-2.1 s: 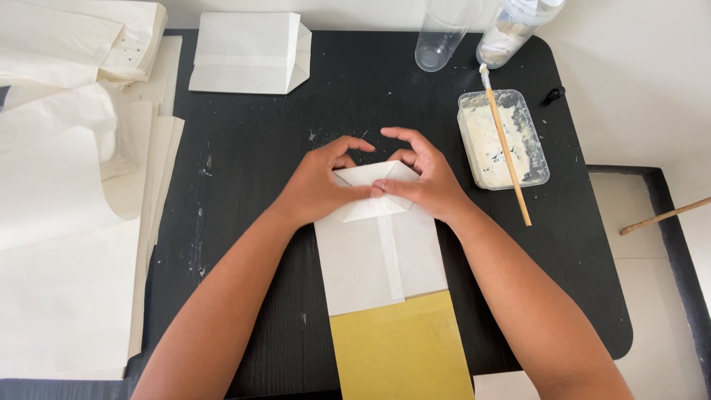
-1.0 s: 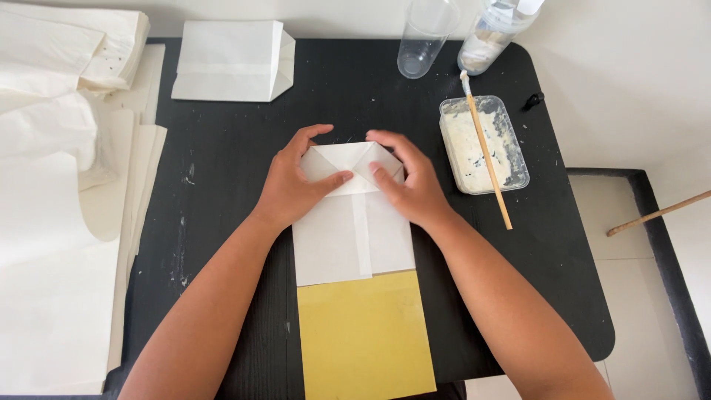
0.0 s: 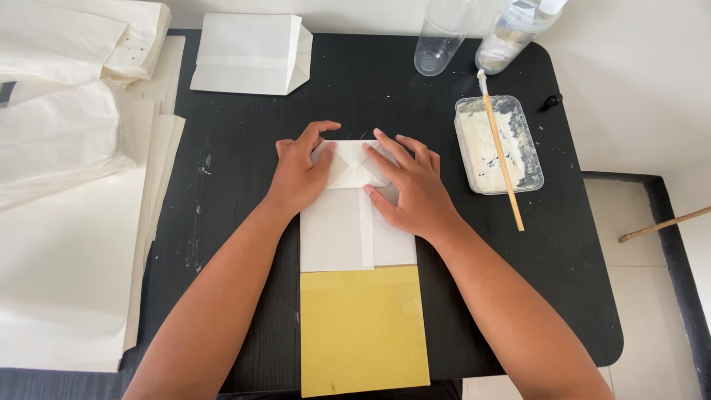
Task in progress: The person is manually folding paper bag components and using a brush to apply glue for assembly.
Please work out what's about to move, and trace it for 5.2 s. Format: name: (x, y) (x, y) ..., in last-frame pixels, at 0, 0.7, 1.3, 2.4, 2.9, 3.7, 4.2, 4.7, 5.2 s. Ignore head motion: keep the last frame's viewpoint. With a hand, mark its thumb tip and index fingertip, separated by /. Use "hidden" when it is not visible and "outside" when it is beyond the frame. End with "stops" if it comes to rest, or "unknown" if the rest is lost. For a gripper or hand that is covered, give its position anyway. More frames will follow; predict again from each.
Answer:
left hand: (327, 148)/(338, 130) (318, 139)/(334, 123) (316, 138)/(330, 122) (317, 138)/(331, 121) (328, 142)/(333, 138) (334, 141)/(330, 143) (358, 164)/(341, 125) (359, 162)/(346, 123) (359, 178)/(343, 112)
right hand: (370, 190)/(363, 153) (373, 183)/(373, 143) (373, 181)/(370, 144) (372, 183)/(364, 151) (371, 188)/(369, 142) (376, 173)/(392, 127) (373, 173)/(389, 129) (387, 161)/(382, 154) (382, 178)/(404, 131)

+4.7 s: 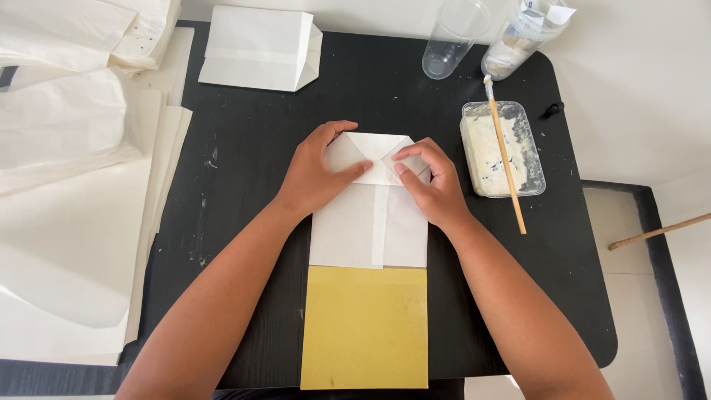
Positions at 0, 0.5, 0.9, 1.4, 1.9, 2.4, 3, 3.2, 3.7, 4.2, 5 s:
white paper bag: (370, 202) (373, 198) (374, 207) (417, 151) (370, 171) (377, 179) (500, 130) (402, 115) (308, 106) (260, 46) (254, 44)
yellow cardboard template: (367, 278) (368, 275) (370, 287) (347, 213) (303, 208) (285, 241) (302, 237) (312, 243) (305, 235) stops
left hand: (368, 163)/(356, 123) (368, 178)/(354, 113) (364, 142)/(356, 135) (336, 183)/(327, 170) (298, 153)/(280, 156) (272, 186)/(249, 203) (289, 201)/(255, 171) (343, 230)/(334, 164) (262, 135)/(284, 114) (269, 90)/(286, 47) (330, 82)/(314, 52)
right hand: (395, 163)/(390, 155) (390, 179)/(412, 134) (405, 157)/(412, 141) (479, 124)/(483, 142) (442, 138)/(437, 164) (451, 140)/(443, 160) (579, 144)/(586, 118) (477, 161)/(472, 137) (360, 192)/(362, 153) (341, 207)/(339, 169) (342, 210)/(340, 172)

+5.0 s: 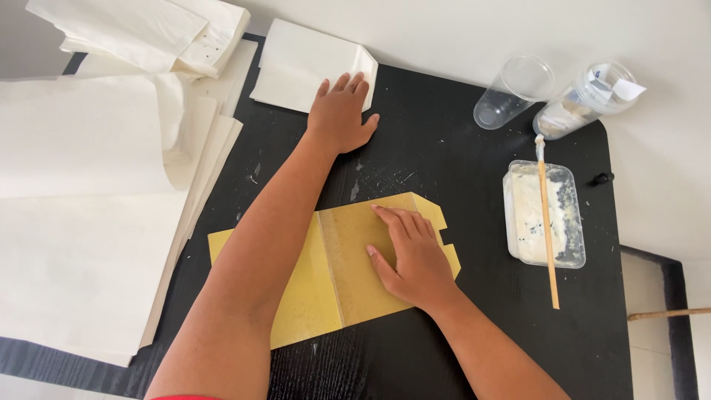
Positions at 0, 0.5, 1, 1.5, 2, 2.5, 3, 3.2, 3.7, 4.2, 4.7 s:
white paper sheet: (84, 144) (84, 144) (84, 144) (84, 144) (84, 144) (86, 233) (84, 235) (83, 234) (83, 233) (72, 271) (106, 300)
left hand: (377, 115)/(366, 82) (379, 112)/(368, 76) (399, 136)/(399, 75) (221, 187)/(192, 194) (87, 283)/(84, 279) (98, 310)/(92, 309) (107, 304)/(100, 303) (76, 304)/(80, 305) (26, 329)/(50, 322) outside outside
right hand: (371, 249)/(374, 209) (368, 248)/(372, 209) (371, 249)/(373, 212) (371, 251)/(368, 219) (353, 266)/(353, 248) (176, 273)/(152, 251) (155, 176)/(124, 144) (151, 167)/(128, 137) (167, 142)/(158, 140) (150, 174)/(126, 157) (175, 284)/(150, 293)

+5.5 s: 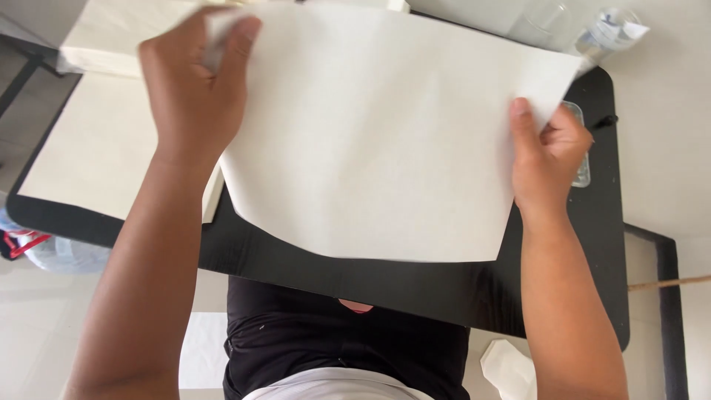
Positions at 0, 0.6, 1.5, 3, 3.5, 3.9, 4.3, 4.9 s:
yellow cardboard template: (366, 175) (366, 175) (366, 175) (366, 175) (361, 181) (361, 179) (349, 179) (313, 201)
white paper sheet: (378, 139) (416, 161) (424, 155) (523, 116) (674, 116) (690, 114) (593, 122) (468, 145)
left hand: (248, 21)/(253, 23) (344, 69)/(311, 90) (352, 157)/(319, 89) (496, 170)/(509, 157) (446, 148)/(485, 104) (455, 138)/(455, 139) (398, 46)/(396, 40) (317, 59)/(315, 58)
right hand: (519, 101)/(527, 139) (529, 137)/(545, 107) (485, 162)/(543, 114) (559, 147)/(534, 118) (682, 138)/(704, 127) outside (599, 137)/(580, 130) (490, 104)/(472, 103)

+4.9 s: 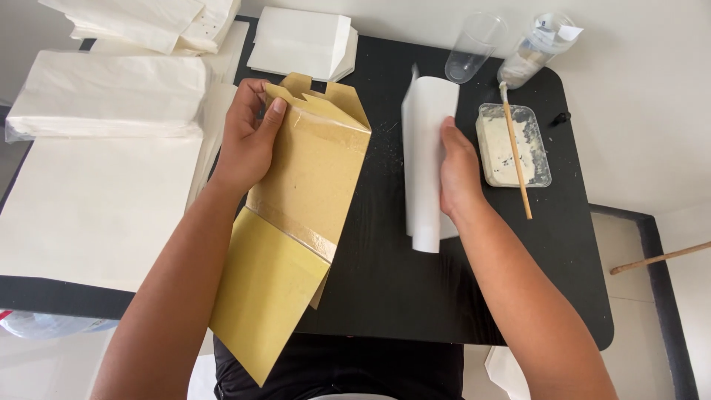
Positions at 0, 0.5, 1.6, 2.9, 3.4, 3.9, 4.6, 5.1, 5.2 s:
yellow cardboard template: (289, 231) (286, 235) (318, 208) (372, 218) stops
white paper sheet: (428, 161) (422, 140) (393, 168) (369, 154) stops
left hand: (271, 96)/(269, 95) (266, 99)/(266, 98) (288, 86)/(280, 88) (352, 124)/(346, 126) (353, 123)/(346, 126) (352, 125)/(349, 129) stops
right hand: (443, 120)/(428, 120) (474, 83)/(453, 87) (402, 162)/(406, 135) (428, 151)/(432, 130) (434, 150)/(431, 130) stops

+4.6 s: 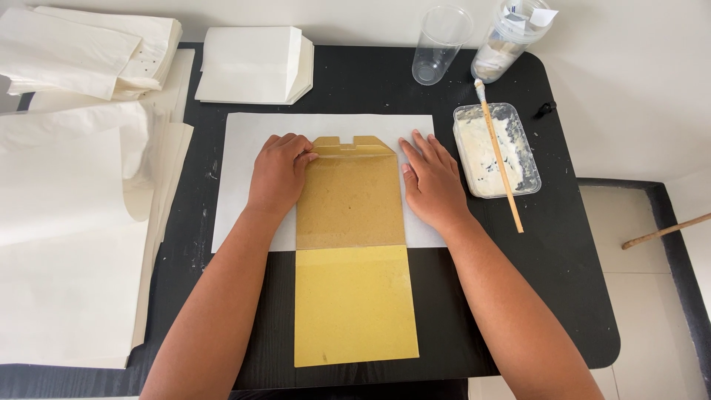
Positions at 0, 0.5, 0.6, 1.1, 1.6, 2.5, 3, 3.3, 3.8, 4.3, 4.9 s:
left hand: (311, 152)/(310, 158) (313, 152)/(311, 159) (314, 153)/(311, 160) (314, 155)/(311, 161) (314, 154)/(312, 160) (313, 156)/(311, 160) (322, 160)/(315, 146) (362, 193)/(360, 162) (360, 193)/(359, 155) stops
right hand: (406, 166)/(401, 144) (406, 166)/(400, 143) (406, 166)/(401, 144) (407, 166)/(400, 143) (406, 165)/(400, 143) (406, 166)/(401, 143) (406, 168)/(401, 144) (406, 166)/(400, 144) (405, 165)/(408, 135) (414, 186)/(425, 146) (419, 175)/(420, 157)

